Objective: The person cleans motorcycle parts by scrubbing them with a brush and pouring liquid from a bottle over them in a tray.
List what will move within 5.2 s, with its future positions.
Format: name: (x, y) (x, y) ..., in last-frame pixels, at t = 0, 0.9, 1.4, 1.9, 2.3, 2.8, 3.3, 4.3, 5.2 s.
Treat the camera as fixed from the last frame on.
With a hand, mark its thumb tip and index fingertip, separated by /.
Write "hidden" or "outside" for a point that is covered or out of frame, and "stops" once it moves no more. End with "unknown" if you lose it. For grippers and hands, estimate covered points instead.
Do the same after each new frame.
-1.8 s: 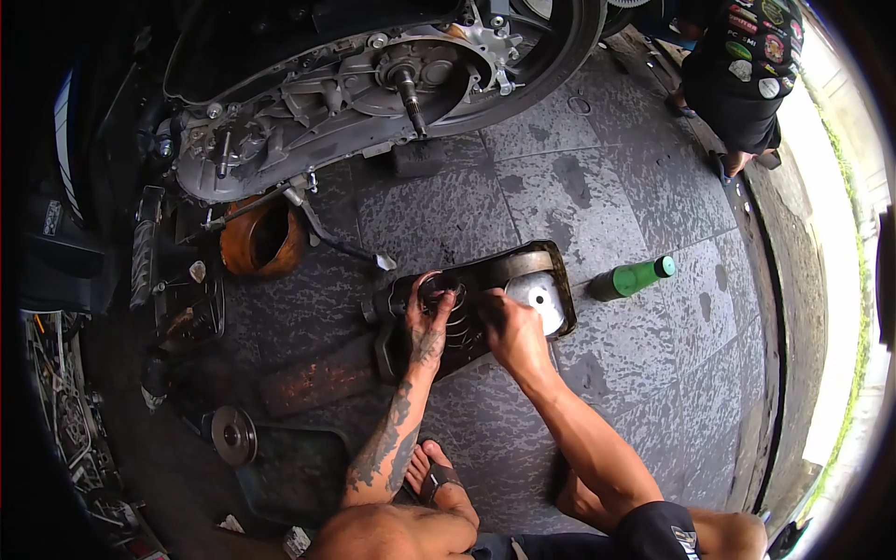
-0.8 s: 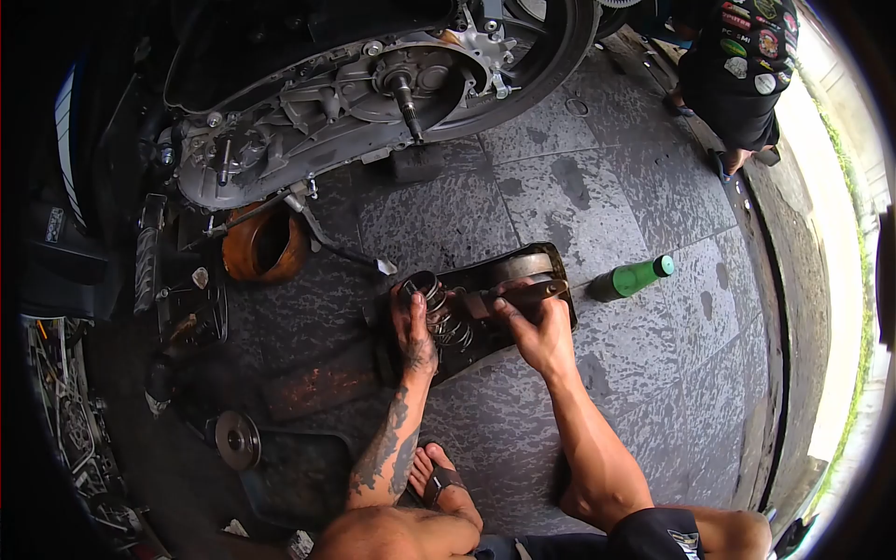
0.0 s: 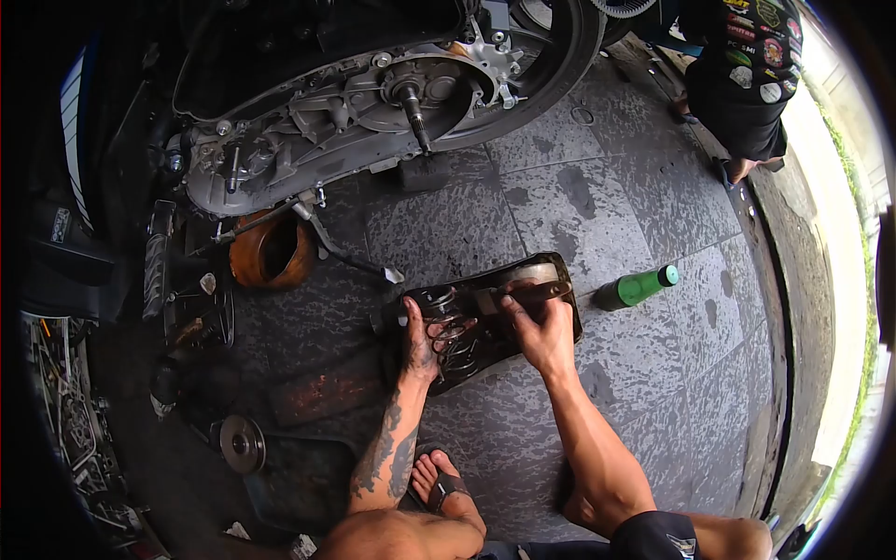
black coil spring with collar: (447, 325) (453, 324) (441, 329) (461, 325) (475, 323) (476, 324) (461, 346) (454, 316) (452, 326)
wooden-handled paintbrush: (512, 295) (483, 318) (525, 287) (508, 298) (506, 304) (497, 299) (521, 281) (499, 327) (510, 381)
left hand: (405, 294)/(452, 295) (419, 298)/(444, 296) (431, 335)/(437, 312) (458, 331)/(460, 286) (500, 341)/(477, 286) (502, 333)/(476, 302) (470, 332)/(476, 305) (469, 320)/(430, 294) (443, 325)/(446, 297)
right hand: (506, 303)/(508, 292) (490, 317)/(484, 307) (506, 298)/(509, 289) (496, 308)/(496, 295) (501, 309)/(499, 299) (514, 301)/(505, 288) (512, 298)/(510, 284) (497, 332)/(500, 321) (554, 353)/(547, 327)

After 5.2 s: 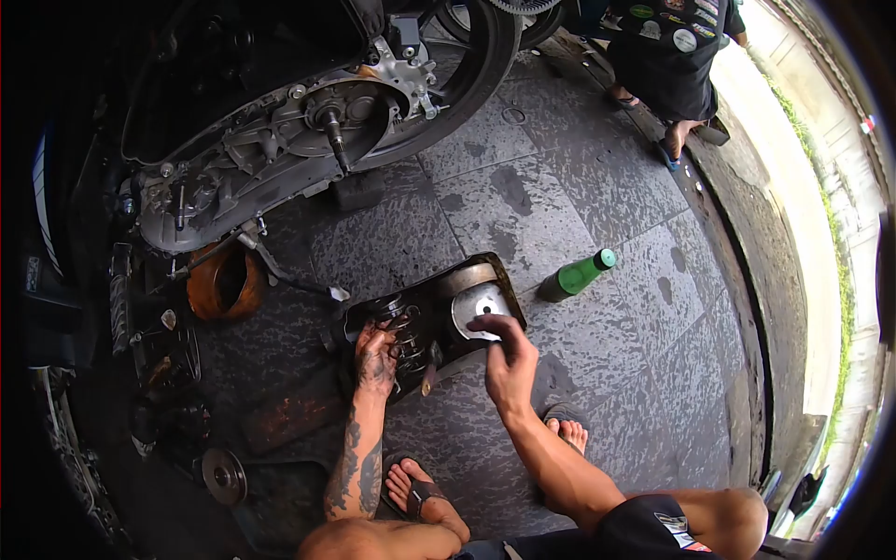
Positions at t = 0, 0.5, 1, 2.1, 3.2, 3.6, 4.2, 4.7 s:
black coil spring with collar: (399, 336) (380, 339) (389, 321) (415, 326) (413, 326) (419, 320) (423, 320) (419, 309)
green plastic bottle: (574, 277) (574, 277) (556, 261) (465, 302) (526, 278) (537, 266) (522, 253) (521, 263)
left hand: (390, 336)/(390, 309) (333, 318)/(368, 300) (390, 324)/(370, 280) (440, 332)/(406, 291) (440, 318)/(409, 289) (447, 316)/(416, 282) (453, 339)/(428, 286) (447, 325)/(416, 276)
right hand: (497, 350)/(486, 325) (546, 302)/(584, 279) (566, 292)/(572, 250) (498, 336)/(449, 230) (505, 298)/(548, 230) (526, 280)/(567, 220) (517, 266)/(551, 209) (513, 284)/(543, 213)

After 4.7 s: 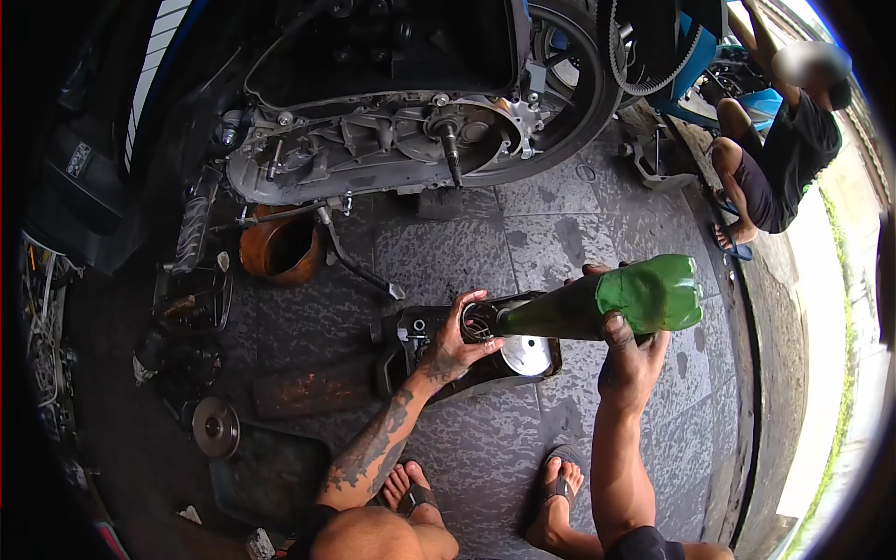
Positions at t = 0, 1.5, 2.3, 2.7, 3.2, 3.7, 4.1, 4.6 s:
black coil spring with collar: (480, 325) (464, 331) (481, 342) (465, 348) (477, 342) (471, 344) (474, 345) (485, 360)
green plastic bottle: (605, 302) (594, 319) (597, 321) (594, 320) (586, 319) (582, 321) (579, 329) (582, 329)
left hand: (502, 344)/(485, 295) (426, 292)/(473, 307) (480, 325)/(471, 333) (481, 329)/(474, 319) (467, 325)/(472, 311) (494, 345)/(480, 319) (489, 338)/(473, 306) (484, 343)/(488, 318)
right hand: (603, 315)/(627, 268) (588, 334)/(618, 285) (596, 336)/(627, 287) (590, 332)/(622, 289) (581, 330)/(614, 288) (580, 334)/(613, 290) (575, 341)/(605, 297) (586, 337)/(612, 297)

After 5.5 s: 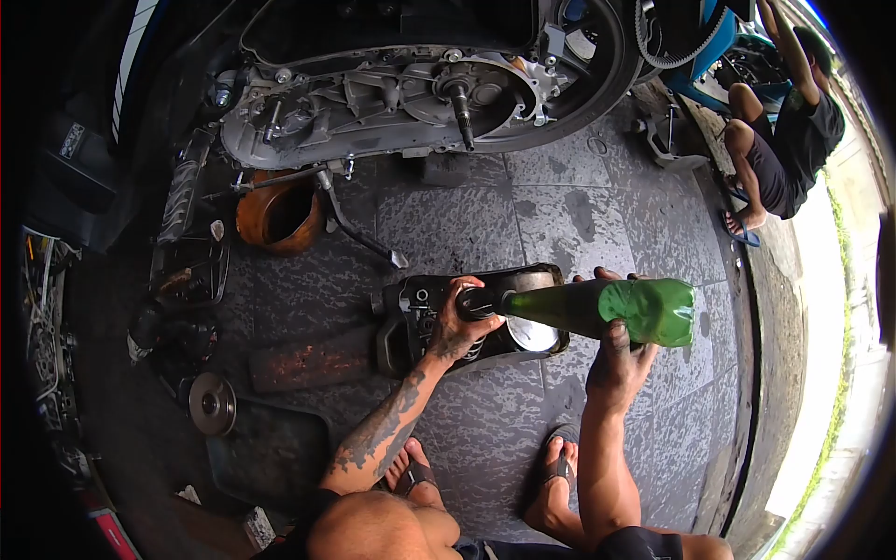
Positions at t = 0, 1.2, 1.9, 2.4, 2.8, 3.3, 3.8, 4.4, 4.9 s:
black coil spring with collar: (473, 314) (486, 309) (470, 304) (475, 308) (478, 317) (457, 299) (461, 292) (467, 290) (469, 289)
left hand: (502, 318)/(485, 287) (515, 322)/(491, 279) (508, 324)/(506, 287) (497, 311)/(481, 275) (461, 281)/(484, 292) (435, 270)/(469, 282) (448, 271)/(476, 288) (456, 273)/(471, 278) (477, 291)/(475, 278)
right hand: (614, 324)/(636, 277) (615, 318)/(649, 274) (622, 304)/(646, 272) (629, 312)/(640, 273) (625, 309)/(641, 268) (612, 313)/(623, 278) (631, 329)/(638, 278) stops

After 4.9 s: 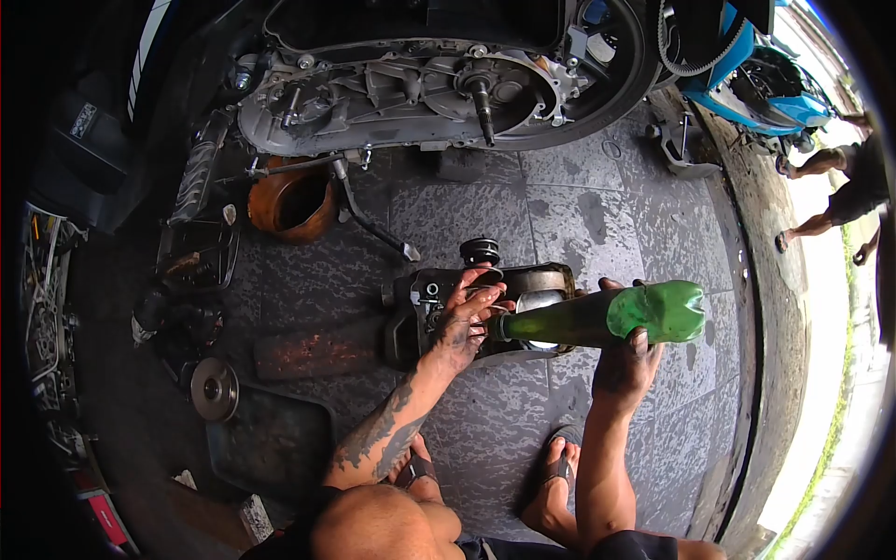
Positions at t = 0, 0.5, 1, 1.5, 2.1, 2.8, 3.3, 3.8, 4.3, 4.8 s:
black coil spring with collar: (482, 284) (483, 291) (485, 289) (483, 290) (494, 306) (479, 303) (485, 304) (492, 306) (499, 317) (490, 329)
green plastic bottle: (606, 316) (594, 320) (602, 329) (592, 334) (641, 307) (629, 302) (620, 297) (625, 302) (631, 303) (628, 329)
left hand: (489, 287)/(488, 274) (482, 293)/(482, 287) (479, 286)/(491, 291) (466, 279)/(483, 286) (490, 306)/(508, 291) (483, 295)/(498, 287) (482, 282)/(496, 291) (489, 291)/(496, 285) (525, 320)/(501, 272) (489, 327)/(482, 292)
right hand: (641, 330)/(643, 281) (606, 329)/(625, 291) (616, 350)/(635, 293) (610, 357)/(629, 292) (652, 324)/(672, 272) (615, 321)/(642, 272) (628, 305)/(640, 265) (616, 310)/(644, 272) (657, 310)/(664, 273) (674, 346)/(652, 326)

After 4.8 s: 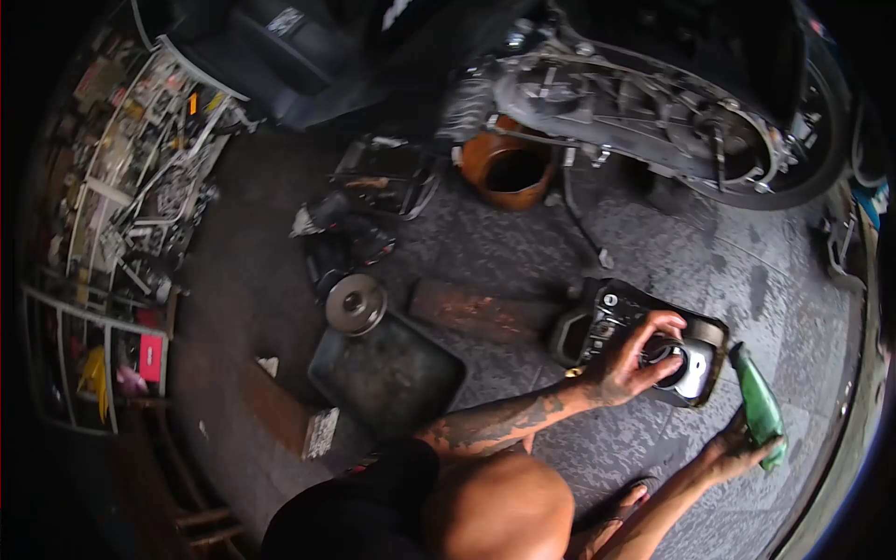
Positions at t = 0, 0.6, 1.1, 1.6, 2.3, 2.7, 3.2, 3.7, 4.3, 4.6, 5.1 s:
black coil spring with collar: (662, 356) (344, 371) (323, 346) (340, 347) stops
green plastic bottle: (757, 405) (766, 394) (733, 390) (720, 405) (742, 408) (727, 431) stops
silver finned pulley disc: (692, 368) (692, 368) (692, 368) (692, 368) (692, 368) (692, 368) (692, 368) (694, 367) (710, 354) (650, 314) (630, 306)
left hand: (673, 352)/(679, 319) (303, 369)/(309, 362) (291, 351)/(293, 346) (423, 363)/(399, 330) (754, 426)/(759, 395) (735, 447)/(755, 410) (685, 354)/(690, 327) (677, 384)/(704, 374) (694, 384)/(703, 344) (644, 311)/(660, 297) (592, 539)/(593, 520)
right hand: (779, 438)/(771, 413) (780, 433)/(774, 410) (756, 409)/(746, 384) (754, 418)/(740, 395) (732, 489)/(731, 473) (750, 500)/(751, 484) (776, 453)/(774, 428) (748, 418)/(744, 406) (743, 422)/(738, 410) (650, 358)/(651, 343) (630, 343)/(637, 336)

